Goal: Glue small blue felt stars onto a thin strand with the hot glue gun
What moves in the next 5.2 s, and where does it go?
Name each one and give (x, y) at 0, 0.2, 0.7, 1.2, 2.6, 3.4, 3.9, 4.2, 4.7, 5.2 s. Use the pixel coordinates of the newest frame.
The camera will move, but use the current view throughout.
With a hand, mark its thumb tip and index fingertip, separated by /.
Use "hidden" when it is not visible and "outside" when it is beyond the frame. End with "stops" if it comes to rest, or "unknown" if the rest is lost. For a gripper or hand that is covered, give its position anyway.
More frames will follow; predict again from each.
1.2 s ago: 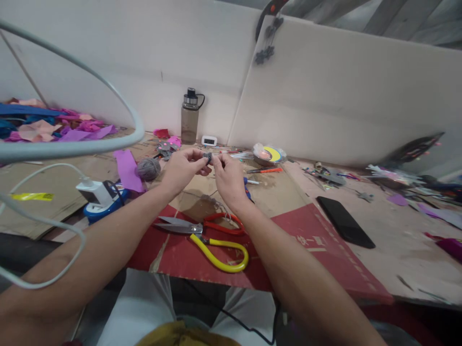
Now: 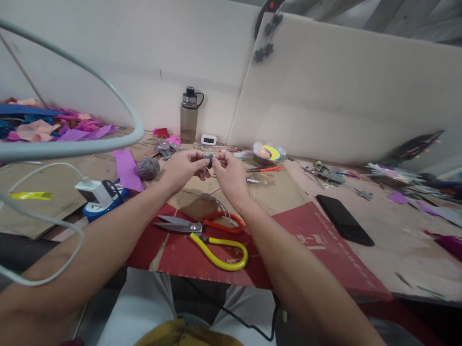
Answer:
small blue felt star with gray strand: (210, 161) (214, 162) (208, 164) (207, 162) (203, 156) (184, 141) (190, 147) (193, 150) (198, 152) (198, 153)
blue hot glue gun: (246, 181) (246, 181) (246, 181) (246, 181) (246, 181) (246, 181) (237, 170) (234, 147) (230, 156) (226, 156)
left hand: (212, 162)/(209, 163) (212, 161)/(212, 163) (208, 163)/(206, 164) (205, 163)/(204, 163) (203, 155)/(200, 157) (185, 140)/(181, 145) (190, 146)/(186, 151) (193, 148)/(190, 152) (198, 151)/(194, 155) (198, 151)/(196, 155)
right hand: (214, 158)/(213, 162) (218, 159)/(218, 163) (212, 162)/(214, 160) (211, 162)/(211, 169) (208, 166)/(208, 166) (242, 170)/(241, 173) (237, 175)/(239, 176) (231, 167)/(232, 154) (226, 170)/(224, 163) (224, 171)/(223, 160)

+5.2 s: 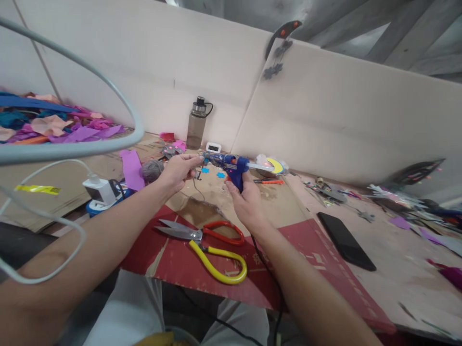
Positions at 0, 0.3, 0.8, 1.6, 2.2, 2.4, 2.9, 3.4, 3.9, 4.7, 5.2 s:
small blue felt star with gray strand: (204, 160) (204, 159) (204, 161) (201, 155) (206, 158) (208, 157) (211, 160) (209, 162) (208, 163) (212, 165) (216, 167)
blue hot glue gun: (234, 166) (234, 166) (233, 167) (240, 184) (246, 195) stops
left hand: (205, 158)/(202, 162) (204, 157)/(201, 161) (206, 158)/(202, 162) (201, 154)/(197, 158) (203, 157)/(203, 156) (206, 157)/(206, 159) (211, 160)/(211, 161) (209, 162)/(209, 165) (209, 162)/(206, 167) (213, 163)/(211, 167) (213, 168)/(217, 164)

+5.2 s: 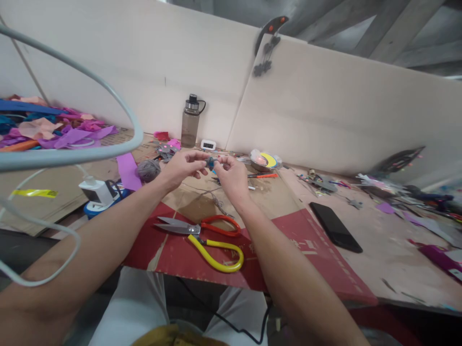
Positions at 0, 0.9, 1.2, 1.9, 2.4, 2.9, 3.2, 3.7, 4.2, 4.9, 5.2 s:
small blue felt star with gray strand: (211, 163) (205, 163) (206, 163) (206, 165) (182, 145) (173, 138) (185, 145) (190, 152) stops
blue hot glue gun: (238, 188) (238, 188) (238, 188) (238, 188) (238, 188) (238, 188) (232, 176) (220, 153) (216, 160) stops
left hand: (208, 165)/(212, 161) (202, 164)/(202, 164) (205, 165)/(205, 166) (208, 165)/(207, 166) (183, 144)/(183, 145) (172, 137)/(171, 139) (186, 144)/(184, 146) (190, 151)/(187, 154) (193, 153)/(191, 156) stops
right hand: (215, 161)/(214, 164) (209, 166)/(210, 170) (210, 163)/(210, 166) (210, 166)/(210, 167) (190, 183)/(184, 189) (235, 184)/(233, 186) unknown

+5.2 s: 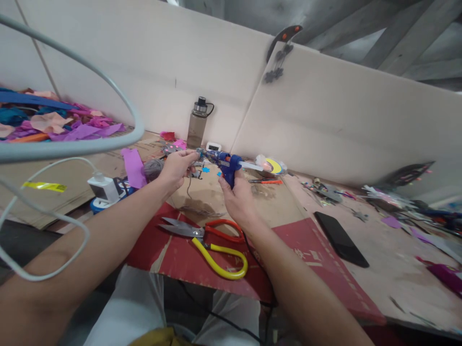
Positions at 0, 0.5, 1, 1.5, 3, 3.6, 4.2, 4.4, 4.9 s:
small blue felt star with gray strand: (199, 154) (201, 154) (196, 154) (206, 154) (214, 163) (218, 166) (216, 169) (216, 169) (213, 165)
blue hot glue gun: (227, 164) (228, 165) (242, 164) (235, 186) (249, 191) stops
left hand: (203, 154)/(197, 157) (203, 156)/(200, 158) (197, 153)/(191, 157) (204, 155)/(204, 155) (218, 166)/(216, 163) (219, 169)/(220, 168) (221, 172)/(218, 171) (222, 171)/(217, 171) (216, 166)/(213, 168)
right hand: (222, 177)/(222, 167) (221, 178)/(221, 167) (232, 174)/(230, 172) (237, 179)/(244, 185) (222, 160)/(219, 170) (225, 161)/(223, 171) (223, 163)/(220, 170) (222, 163)/(220, 171) (216, 166)/(216, 176)

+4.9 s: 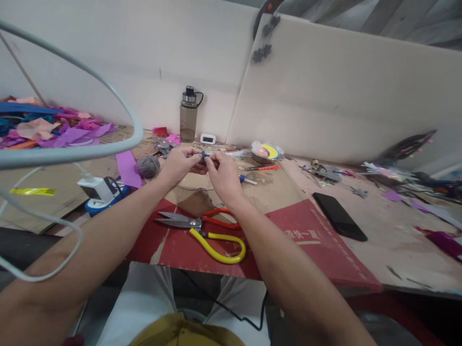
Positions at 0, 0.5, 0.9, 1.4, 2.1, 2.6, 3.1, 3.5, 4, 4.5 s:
small blue felt star with gray strand: (204, 156) (205, 159) (207, 159) stops
left hand: (206, 156)/(204, 159) (207, 158)/(206, 162) (207, 154)/(208, 162) (208, 161)/(207, 162) (208, 155)/(204, 165) (201, 160)/(200, 158) (194, 150)/(189, 158) (200, 157)/(204, 160) (207, 163)/(204, 164) (209, 164)/(206, 160)

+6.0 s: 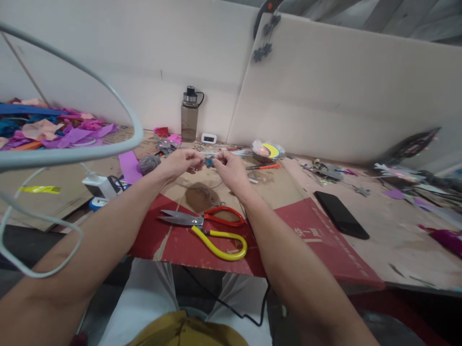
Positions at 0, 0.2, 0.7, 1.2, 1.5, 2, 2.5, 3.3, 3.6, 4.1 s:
small blue felt star with gray strand: (209, 161) (209, 162) (205, 157) (186, 140) (164, 125) (190, 141) (196, 145) stops
blue hot glue gun: hidden hidden (236, 177) (236, 177) (236, 177) (241, 153) (225, 147) (217, 150) (219, 152) (220, 151)
left hand: (204, 158)/(199, 162) (208, 157)/(207, 164) (207, 159)/(204, 160) (186, 140)/(185, 142) (166, 127)/(165, 127) (191, 141)/(191, 142) (195, 146)/(195, 147) (200, 146)/(198, 149) stops
right hand: (214, 160)/(215, 163) (214, 160)/(215, 164) (211, 161)/(211, 162) (204, 170)/(206, 181) (243, 167)/(241, 171) (239, 168)/(237, 164) (223, 164)/(221, 160) (222, 167)/(221, 159) stops

